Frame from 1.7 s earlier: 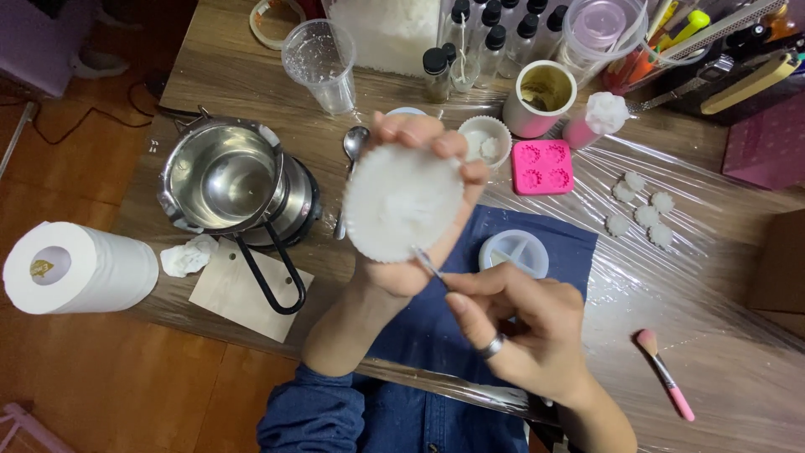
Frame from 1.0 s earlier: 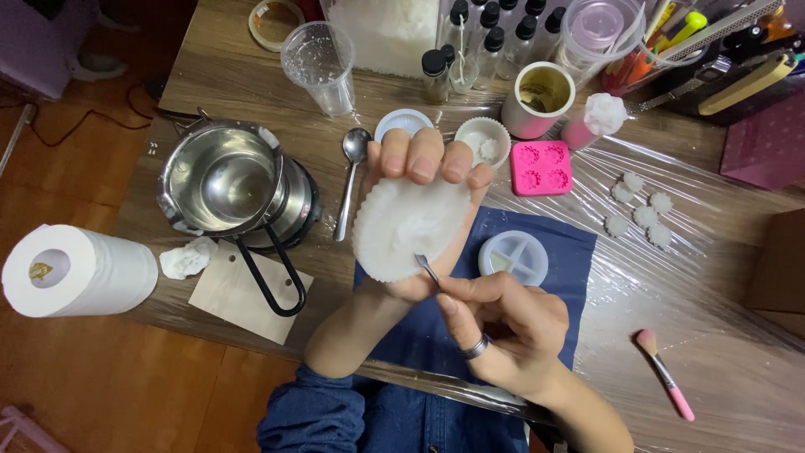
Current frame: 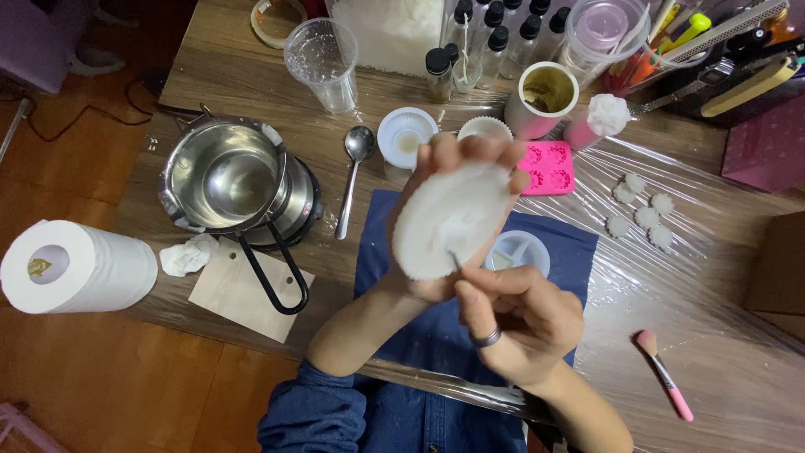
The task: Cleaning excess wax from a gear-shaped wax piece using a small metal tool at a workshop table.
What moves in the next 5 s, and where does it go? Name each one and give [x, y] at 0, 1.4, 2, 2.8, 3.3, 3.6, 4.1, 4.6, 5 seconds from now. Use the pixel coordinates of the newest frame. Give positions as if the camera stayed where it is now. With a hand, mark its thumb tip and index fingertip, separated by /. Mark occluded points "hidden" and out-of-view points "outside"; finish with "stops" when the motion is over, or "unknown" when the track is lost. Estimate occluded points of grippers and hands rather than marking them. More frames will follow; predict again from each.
white gear-shaped wax piece: [452, 220] [451, 176] [441, 171] [464, 184] [473, 189] [466, 196] [419, 187] [420, 196] [428, 200]
small metal sculpting tool: [459, 268] [472, 240] [460, 243] [476, 244] [487, 240] [494, 248] [475, 263] [455, 260] [450, 260]
left hand: [423, 150]/[456, 156] [416, 147]/[467, 102] [409, 148]/[455, 97] [435, 162]/[477, 118] [443, 169]/[484, 122] [438, 150]/[467, 123] [417, 113]/[424, 93] [414, 135]/[424, 106] [427, 145]/[438, 113]
right hand: [466, 286]/[471, 272] [479, 259]/[483, 256] [463, 261]/[470, 256] [480, 261]/[486, 251] [494, 250]/[496, 250] [506, 251]/[504, 249] [480, 281]/[472, 265] [462, 280]/[460, 266] [455, 276]/[458, 262]

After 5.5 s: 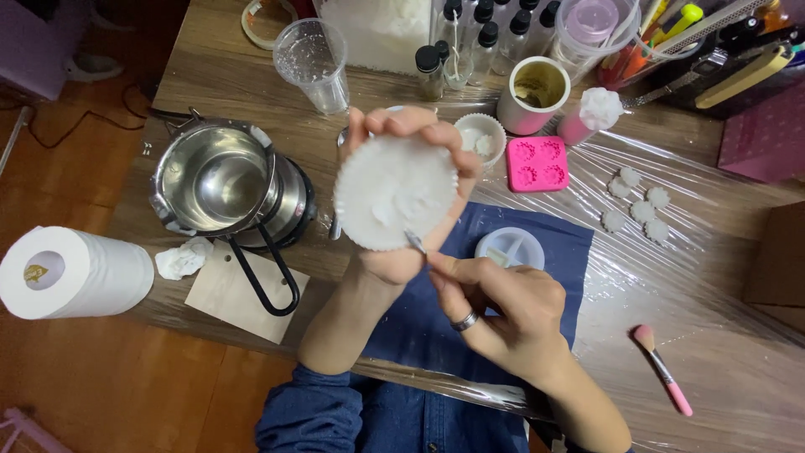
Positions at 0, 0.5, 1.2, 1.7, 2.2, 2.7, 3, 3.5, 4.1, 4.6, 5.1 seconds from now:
white gear-shaped wax piece: [396, 191] [409, 197] [421, 201] [413, 201] [397, 197] [408, 199] [416, 200] [425, 203] [452, 182] [449, 191] [436, 191]
small metal sculpting tool: [425, 254] [428, 259] [436, 249] [439, 237] [440, 262] [432, 253] [437, 254] [439, 250] [461, 231] [471, 235] [476, 227]
small white wax shaving: hidden hidden hidden hidden hidden hidden hidden hidden [451, 202] [468, 212] [472, 195]
left hand: [354, 115]/[374, 132] [350, 160]/[386, 154] [366, 171]/[397, 162] [356, 164]/[385, 156] [337, 147]/[374, 142] [355, 159]/[388, 154] [364, 168]/[392, 161] [375, 175]/[402, 164] [434, 124]/[542, 126] [412, 175]/[482, 122] [411, 168]/[468, 123]
right hand: [439, 276]/[432, 261] [437, 275]/[439, 265] [444, 262]/[447, 258] [447, 250]/[452, 246] [443, 276]/[439, 253] [447, 278]/[440, 263] [448, 274]/[447, 265] [445, 265]/[452, 256] [471, 240]/[476, 235] [475, 247]/[495, 225] [480, 236]/[500, 192]

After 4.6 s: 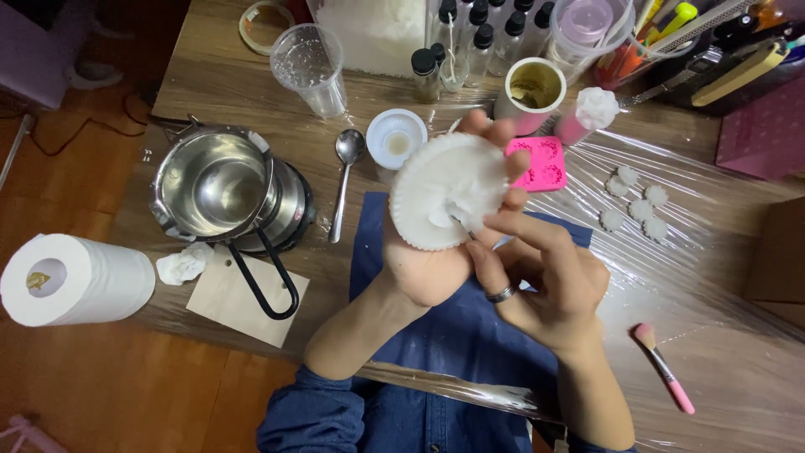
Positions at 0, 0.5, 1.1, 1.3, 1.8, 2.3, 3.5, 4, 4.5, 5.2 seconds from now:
white gear-shaped wax piece: [449, 191] [436, 191] [451, 197] [444, 190] [458, 192] [446, 156] [425, 109] stops
small metal sculpting tool: [472, 234] [476, 226] [507, 208] [480, 225] [486, 218] hidden hidden hidden hidden hidden
small white wax shaving: [468, 211] [473, 194] [500, 177] [476, 198] [485, 193] [507, 169] [239, 169] [249, 194] stops
left hand: [412, 176]/[480, 122] [410, 169]/[466, 123] [426, 165]/[491, 130] [418, 157]/[481, 126] [431, 156]/[508, 129] [430, 121]/[475, 95] [403, 79]/[428, 53] [409, 77]/[433, 55] stops
right hand: [476, 246]/[495, 224] [480, 236]/[499, 191] [506, 215]/[508, 176] [482, 230]/[486, 181] [490, 222]/[486, 181] [497, 198]/[492, 155] [238, 194]/[212, 169] [244, 191]/[222, 174] [249, 191]/[222, 175] [258, 193]/[232, 178]

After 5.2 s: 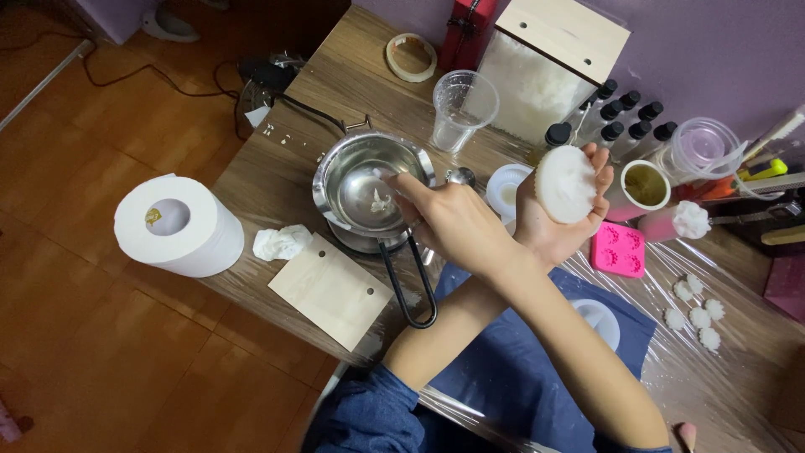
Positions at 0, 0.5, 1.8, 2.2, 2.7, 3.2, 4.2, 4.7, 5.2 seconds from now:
white gear-shaped wax piece: [566, 184] [566, 184] [574, 192] [613, 229] [644, 270] [631, 276] [650, 293] [670, 304] [667, 299]
small metal sculpting tool: hidden hidden [593, 277] [653, 304] [623, 341] [603, 339] [607, 340] hidden hidden
left hand: [560, 153]/[588, 143] [560, 154]/[589, 143] [547, 169]/[623, 131] [593, 193]/[653, 181] [637, 229]/[685, 229] [645, 238]/[662, 236] [656, 262]/[677, 251] [676, 322]/[693, 264] [662, 254]/[699, 262]
right hand: [416, 212]/[398, 191] [419, 207]/[398, 172] [617, 327]/[607, 290] [666, 326]/[656, 293] [642, 372]/[631, 340] [624, 376]/[612, 342] [611, 353]/[613, 336] [621, 367]/[618, 328] [640, 352]/[629, 312]

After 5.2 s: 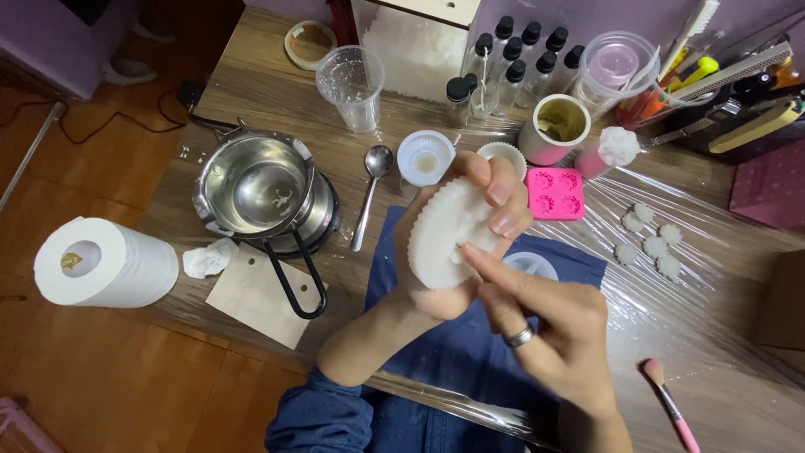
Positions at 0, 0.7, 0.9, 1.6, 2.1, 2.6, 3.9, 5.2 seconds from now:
white gear-shaped wax piece: [453, 233] [446, 241] [448, 246] [464, 241] [456, 233] [455, 246] [189, 252] [130, 150]
small metal sculpting tool: hidden [483, 292] [487, 299] [516, 273] [519, 279] [521, 285] [375, 263] [228, 183]
left hand: [435, 187]/[479, 187] [443, 179]/[472, 201] [453, 185]/[473, 206] [464, 185]/[494, 198] [460, 179]/[481, 178] [462, 181]/[475, 205] [82, 221]/[177, 191] [70, 111]/[109, 100]
right hand: [491, 292]/[470, 253] [485, 306]/[484, 265] [485, 311]/[490, 275] [536, 279]/[522, 267] [540, 276]/[534, 273] [555, 278]/[533, 281] [388, 267]/[385, 267] [244, 188]/[237, 185]

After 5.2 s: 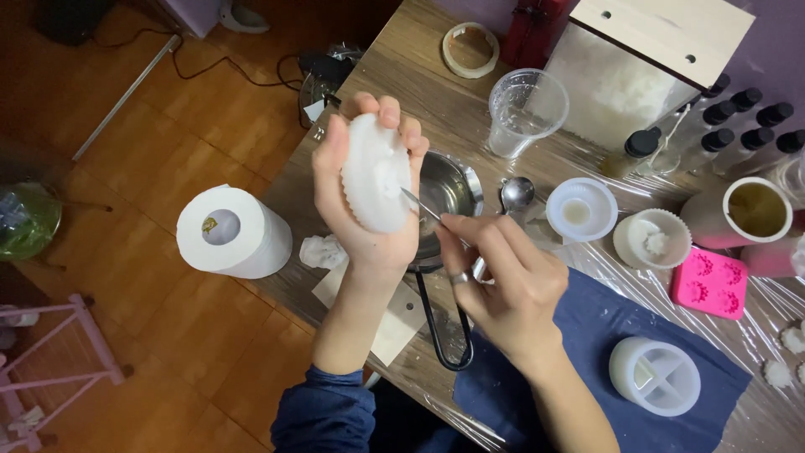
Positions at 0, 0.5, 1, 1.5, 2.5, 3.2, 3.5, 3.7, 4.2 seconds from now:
white gear-shaped wax piece: [376, 174] [380, 170] [383, 169] [370, 170] [408, 184] [385, 180] [384, 185] [384, 186] [416, 216]
small metal sculpting tool: [436, 218] [445, 206] [427, 214] [436, 224] [448, 215] [455, 238] [444, 240] [437, 238] [446, 240]
left hand: [337, 123]/[373, 117] [341, 124]/[374, 114] [341, 124]/[376, 116] [327, 114]/[374, 110] [394, 136]/[410, 132] [358, 135]/[385, 128] [359, 149]/[385, 134] [363, 160]/[379, 136] [391, 156]/[417, 168]
right hand: [450, 227]/[449, 224] [457, 213]/[460, 221] [452, 224]/[442, 223] [458, 232]/[453, 241] [483, 230]/[462, 226] [498, 253]/[477, 264] [472, 257]/[465, 270] [460, 253]/[460, 268] [468, 253]/[461, 257]

